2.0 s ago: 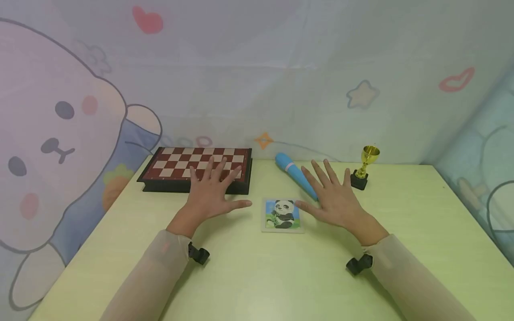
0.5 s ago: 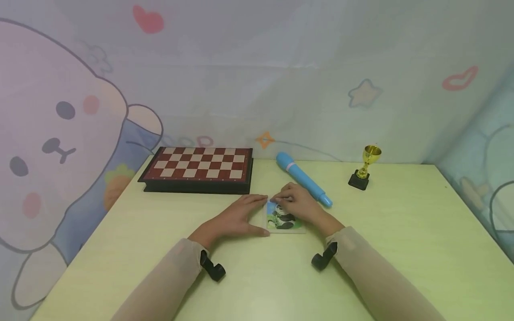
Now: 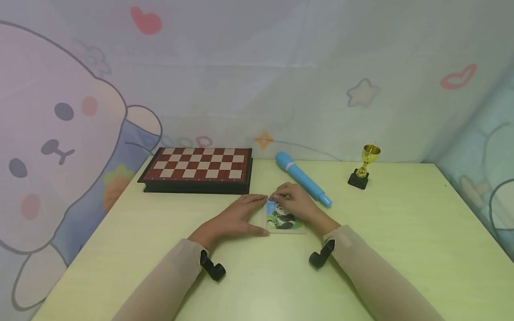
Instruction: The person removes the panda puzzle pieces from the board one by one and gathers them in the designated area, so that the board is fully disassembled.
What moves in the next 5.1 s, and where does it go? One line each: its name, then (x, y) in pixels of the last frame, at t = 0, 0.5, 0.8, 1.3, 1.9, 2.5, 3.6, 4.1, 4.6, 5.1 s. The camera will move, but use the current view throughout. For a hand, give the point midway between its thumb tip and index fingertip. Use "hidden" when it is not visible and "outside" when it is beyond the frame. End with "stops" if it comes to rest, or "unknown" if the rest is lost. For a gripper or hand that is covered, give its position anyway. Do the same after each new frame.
mostly blue corner puzzle piece: (272, 205) (272, 203) (273, 202) (272, 205) (279, 209) (302, 213) (305, 214) (308, 215) stops
right hand: (270, 196) (269, 194) (268, 198) (269, 203) (276, 207) (296, 210) stops

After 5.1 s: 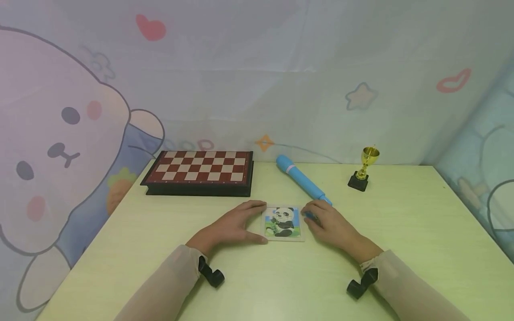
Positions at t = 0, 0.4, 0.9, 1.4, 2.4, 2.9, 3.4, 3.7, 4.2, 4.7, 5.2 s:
right hand: (299, 213) (292, 214) (270, 210) (272, 212) stops

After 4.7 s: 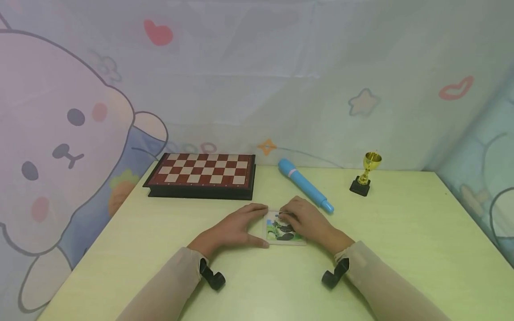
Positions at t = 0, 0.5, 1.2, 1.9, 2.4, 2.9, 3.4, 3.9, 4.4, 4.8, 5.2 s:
white panda face puzzle piece: (284, 213) (284, 213) (328, 215) (334, 219) (335, 220) (333, 221) stops
right hand: (276, 213) (276, 212) (318, 212) (326, 217) (324, 218) (323, 220) (323, 220) (324, 221) (324, 220) (324, 218) (308, 214)

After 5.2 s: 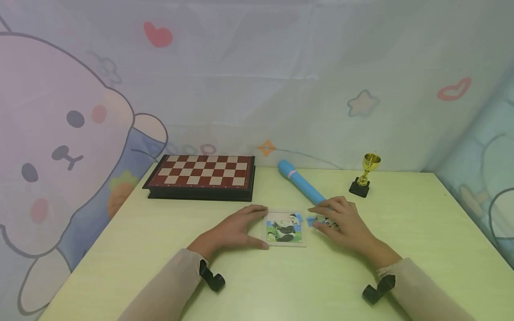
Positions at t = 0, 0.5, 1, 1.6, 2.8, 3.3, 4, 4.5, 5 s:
right hand: (308, 215) (283, 213) (288, 213) stops

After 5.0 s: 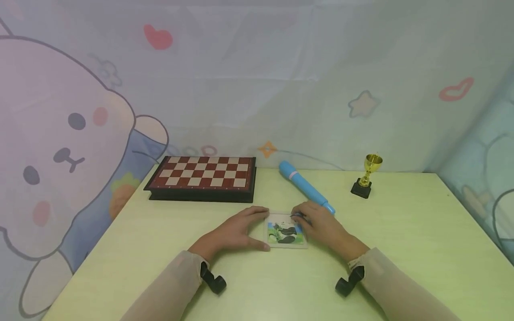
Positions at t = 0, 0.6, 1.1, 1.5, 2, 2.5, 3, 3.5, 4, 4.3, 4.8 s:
blue corner puzzle piece with panda ear: (298, 215) (298, 215) (300, 213) (320, 211) (350, 213) (346, 221) stops
right hand: (289, 214) (288, 215) (290, 212) (311, 210) (339, 209) (336, 215) (336, 216) (337, 216) (337, 216) (337, 216) (338, 207)

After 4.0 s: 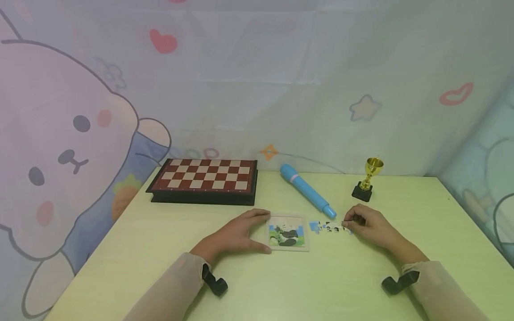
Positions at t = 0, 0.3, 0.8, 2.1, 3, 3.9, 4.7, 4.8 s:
right hand: (338, 219) (338, 219) (339, 209) (270, 224) stops

